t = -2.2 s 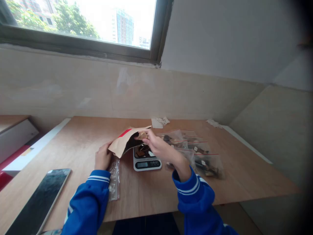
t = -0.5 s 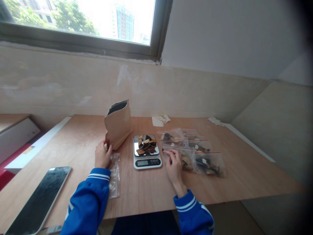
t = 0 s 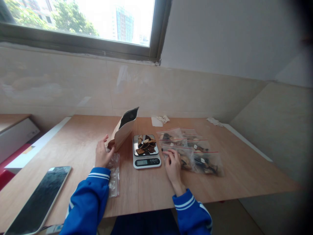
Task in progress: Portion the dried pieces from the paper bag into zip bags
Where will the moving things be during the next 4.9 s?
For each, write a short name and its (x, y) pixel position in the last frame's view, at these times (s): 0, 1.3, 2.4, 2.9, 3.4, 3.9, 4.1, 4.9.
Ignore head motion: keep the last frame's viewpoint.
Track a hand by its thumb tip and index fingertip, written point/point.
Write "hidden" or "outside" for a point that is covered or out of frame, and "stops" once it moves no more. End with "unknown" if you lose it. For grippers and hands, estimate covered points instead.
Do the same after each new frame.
brown paper bag: (122, 130) (115, 122) stops
clear zip bag: (114, 176) (107, 172) (119, 163) (127, 153) (127, 155) (127, 155) stops
left hand: (115, 145)/(108, 136) (117, 172)/(117, 170) (109, 159)/(108, 161) (119, 148)/(116, 149) (120, 149)/(116, 150) (120, 149)/(116, 150) (120, 148)/(117, 150) (123, 150)/(119, 150)
right hand: (170, 158)/(164, 153) (173, 154)/(168, 151) (144, 156)/(145, 155) (149, 148)/(150, 138) (144, 150)/(145, 141) (149, 144)/(145, 142) (150, 140)/(147, 137) (131, 147)/(127, 143)

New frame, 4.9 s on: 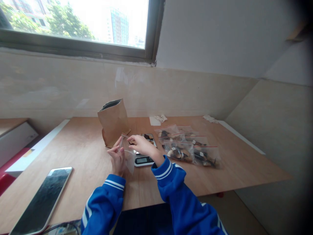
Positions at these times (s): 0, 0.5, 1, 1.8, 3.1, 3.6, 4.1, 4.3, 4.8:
pile of dried pieces: (148, 140) (139, 145) (146, 142) (151, 143) (129, 158) stops
right hand: (130, 146)/(127, 142) (142, 137)/(138, 136) (136, 144)/(137, 143) (131, 125)/(126, 133) (150, 136)/(148, 137) (126, 129)/(124, 130) (129, 135)/(126, 144) (138, 132)/(135, 131) (140, 135)/(139, 133)

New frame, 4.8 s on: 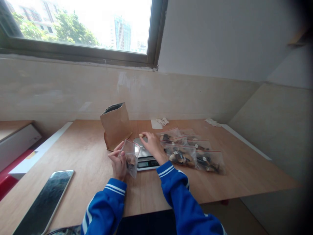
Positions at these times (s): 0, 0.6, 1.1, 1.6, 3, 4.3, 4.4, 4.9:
clear zip bag: (131, 159) (129, 159) (133, 156) (142, 157) (152, 164) (151, 165) stops
pile of dried pieces: (130, 161) (129, 163) (135, 158) (142, 158) (151, 167) (150, 167) stops
left hand: (124, 152)/(120, 153) (121, 152)/(117, 153) (123, 157)/(119, 155) (129, 152)/(125, 144) (136, 156)/(136, 157) (138, 157)/(138, 157) stops
right hand: (142, 138)/(140, 136) (138, 149)/(138, 142) (145, 149)/(143, 141) (155, 148)/(146, 143) (170, 154)/(166, 155) (166, 155)/(162, 156) (165, 156)/(162, 155) (161, 157)/(159, 157)

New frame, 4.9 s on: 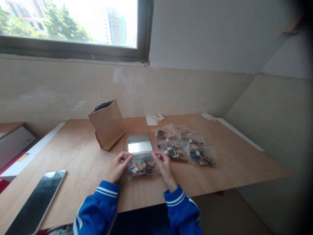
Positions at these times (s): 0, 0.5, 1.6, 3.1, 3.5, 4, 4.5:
clear zip bag: (143, 164) (142, 165) (141, 168) (140, 169) (142, 168) (174, 162) (177, 159)
pile of dried pieces: (142, 166) (142, 167) (140, 170) (140, 171) (143, 171) (173, 164) (175, 162)
left hand: (132, 157)/(132, 156) (132, 156)/(132, 157) (137, 161)/(136, 161) (140, 162)/(138, 163) (139, 161)/(141, 162) (130, 157)/(134, 162) (121, 153)/(123, 156)
right hand: (153, 154)/(152, 154) (154, 154)/(153, 155) (147, 161)/(146, 159) (142, 162)/(142, 163) (149, 161)/(147, 162) (188, 149)/(186, 150) (183, 150)/(180, 146)

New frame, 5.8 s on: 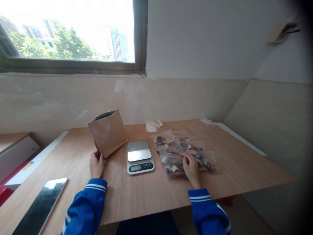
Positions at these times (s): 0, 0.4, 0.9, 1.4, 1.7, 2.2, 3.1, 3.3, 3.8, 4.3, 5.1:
clear zip bag: (177, 164) (177, 164) (177, 166) (173, 168) (138, 174) (131, 178) (135, 182) (135, 182) (138, 182) (135, 174) (123, 162)
pile of dried pieces: (176, 167) (175, 167) (176, 169) (172, 172) (133, 173) hidden hidden hidden (136, 181) (135, 174) (123, 167)
left hand: (103, 153)/(100, 151) (100, 154)/(98, 151) (96, 158)/(91, 155) (114, 171)/(116, 175) (143, 175)/(151, 176) (132, 177)/(139, 178) (136, 179)/(138, 186) (136, 180)/(138, 186) (125, 178)/(124, 191) (131, 168)/(144, 163) (116, 155)/(122, 150)
right hand: (185, 157)/(180, 155) (185, 157)/(180, 155) (183, 157)/(182, 156) (178, 165)/(177, 165) (150, 174)/(146, 174) (133, 187)/(138, 193) (138, 183)/(137, 193) (137, 182)/(137, 192) (152, 173)/(155, 184) (150, 168)/(147, 180) (119, 157)/(118, 145)

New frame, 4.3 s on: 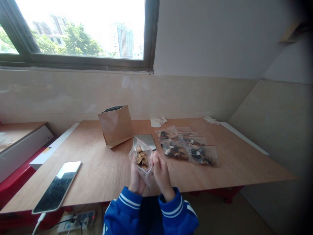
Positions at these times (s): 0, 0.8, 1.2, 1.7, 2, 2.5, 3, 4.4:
clear zip bag: (142, 160) (129, 151) stops
pile of dried pieces: (142, 159) (130, 156) (127, 153) (127, 155) (126, 154) stops
left hand: (138, 155)/(149, 152) (123, 145)/(129, 141) (122, 145)/(130, 142) (123, 146)/(129, 142) (123, 146)/(130, 143) (123, 147)/(128, 144) (123, 147)/(129, 144) (121, 148)/(124, 143)
right hand: (155, 154)/(152, 164) (127, 146)/(125, 135) (125, 152)/(126, 150) (125, 150)/(125, 140) (124, 155)/(123, 146) (122, 153)/(122, 149) (122, 151)/(122, 153) (115, 101)/(112, 99)

